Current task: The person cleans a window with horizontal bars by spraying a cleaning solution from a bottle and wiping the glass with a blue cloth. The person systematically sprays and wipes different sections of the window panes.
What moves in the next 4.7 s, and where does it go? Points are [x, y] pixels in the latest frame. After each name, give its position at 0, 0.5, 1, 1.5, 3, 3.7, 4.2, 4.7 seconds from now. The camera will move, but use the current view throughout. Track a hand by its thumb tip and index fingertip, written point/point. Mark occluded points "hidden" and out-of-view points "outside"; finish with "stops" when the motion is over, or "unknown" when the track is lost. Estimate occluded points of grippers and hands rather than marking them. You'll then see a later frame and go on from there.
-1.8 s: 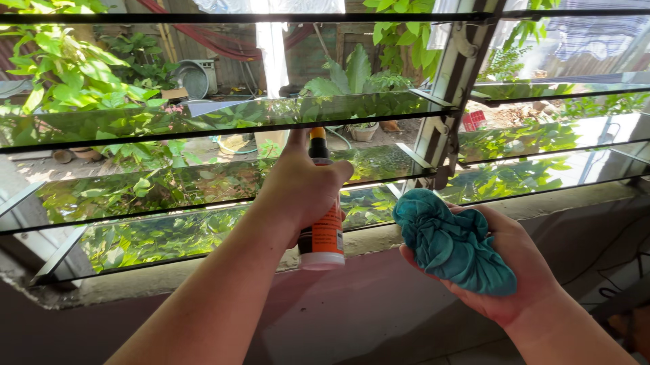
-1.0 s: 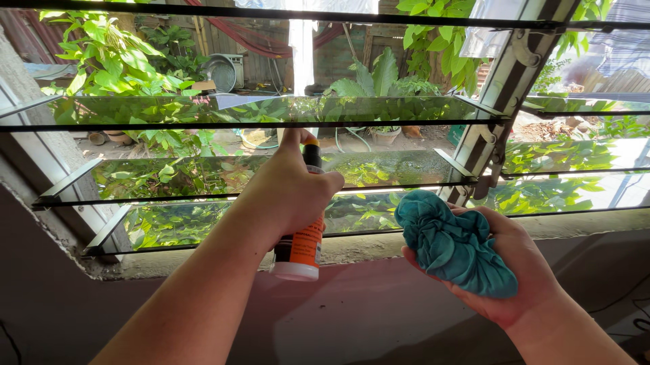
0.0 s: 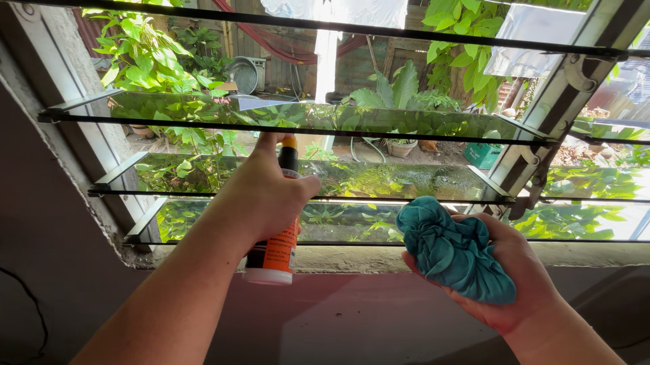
orange spray bottle with yellow nozzle: [278, 218] [241, 222] [203, 224] [172, 236] [76, 267] [69, 281] stops
teal blue cloth: [455, 252] [441, 253] [420, 250] [406, 255] [321, 253] [170, 179] [169, 176] [162, 185]
left hand: [316, 182]/[281, 133] [279, 185]/[250, 143] [240, 186]/[210, 139] [211, 198]/[178, 159] [108, 223]/[73, 184] [89, 253]/[38, 199] [82, 255]/[47, 203] [88, 255]/[57, 205]
right hand: [465, 217]/[432, 220] [449, 214]/[422, 216] [429, 215]/[400, 217] [414, 219]/[385, 222] [312, 216]/[293, 227] [150, 163]/[165, 165] [150, 169]/[167, 169] [145, 183]/[156, 176]

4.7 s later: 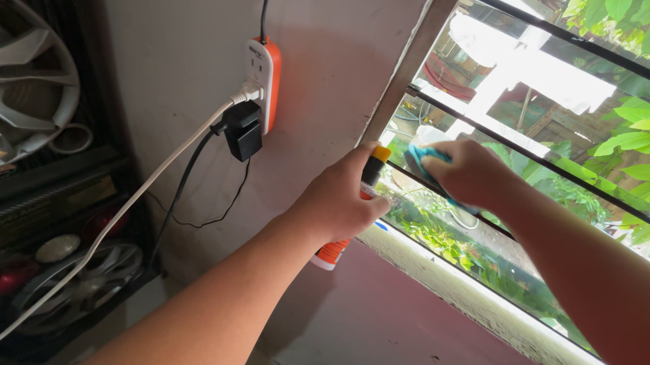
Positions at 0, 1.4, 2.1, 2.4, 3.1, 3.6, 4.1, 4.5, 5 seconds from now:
orange spray bottle with yellow nozzle: [348, 214] [347, 213] [349, 212] [348, 214] [357, 218] [374, 224] [386, 228] [399, 231] [434, 238]
teal blue cloth: [428, 170] [399, 175] [402, 170] [431, 181] [475, 191] [550, 229] [618, 275] [572, 249] [638, 273]
left hand: [383, 203]/[372, 145] [379, 203]/[373, 144] [381, 202]/[380, 138] [380, 206]/[374, 143] [388, 211]/[387, 147] [409, 218]/[408, 148] [422, 222]/[425, 154] [435, 221]/[436, 158] [474, 234]/[463, 177]
right hand: [423, 163]/[421, 159] [388, 157]/[383, 153] [383, 151]/[377, 142] [420, 166]/[417, 163] [473, 184]/[473, 191] [544, 218]/[536, 217] [615, 271]/[601, 267] [575, 245]/[565, 232] [643, 274]/[635, 265]

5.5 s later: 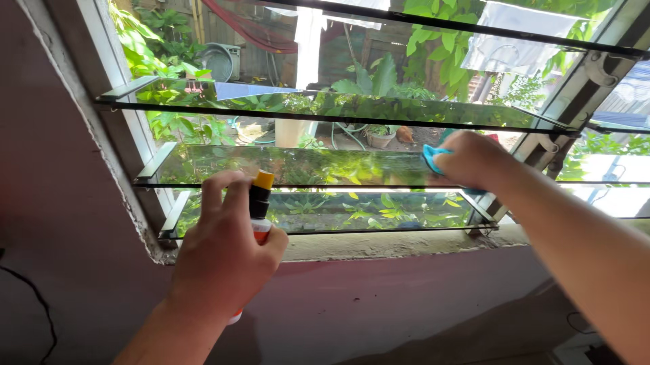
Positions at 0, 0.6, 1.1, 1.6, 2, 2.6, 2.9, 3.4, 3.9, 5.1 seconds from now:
orange spray bottle with yellow nozzle: [246, 251] [249, 245] [250, 244] [243, 247] [250, 247] [255, 248] [252, 247] [339, 250] [345, 254] [338, 257]
teal blue cloth: [441, 162] [440, 155] [473, 158] [481, 176] [463, 167] [474, 149] [462, 154] [450, 155] hidden [471, 191]
left hand: [277, 228]/[248, 175] [277, 222]/[249, 179] [276, 221]/[246, 178] [269, 226]/[240, 184] [279, 225]/[248, 179] [282, 225]/[257, 174] [280, 226]/[252, 178] [360, 238]/[345, 181] [366, 244]/[355, 185] [361, 247]/[352, 187]
right hand: [431, 160]/[436, 164] [434, 156]/[431, 148] [471, 160]/[465, 149] [500, 148]/[475, 147] [482, 143]/[474, 140] [471, 163]/[493, 161] [483, 162]/[477, 167] [456, 170]/[466, 170] [456, 169]/[468, 167] [456, 164]/[460, 165]

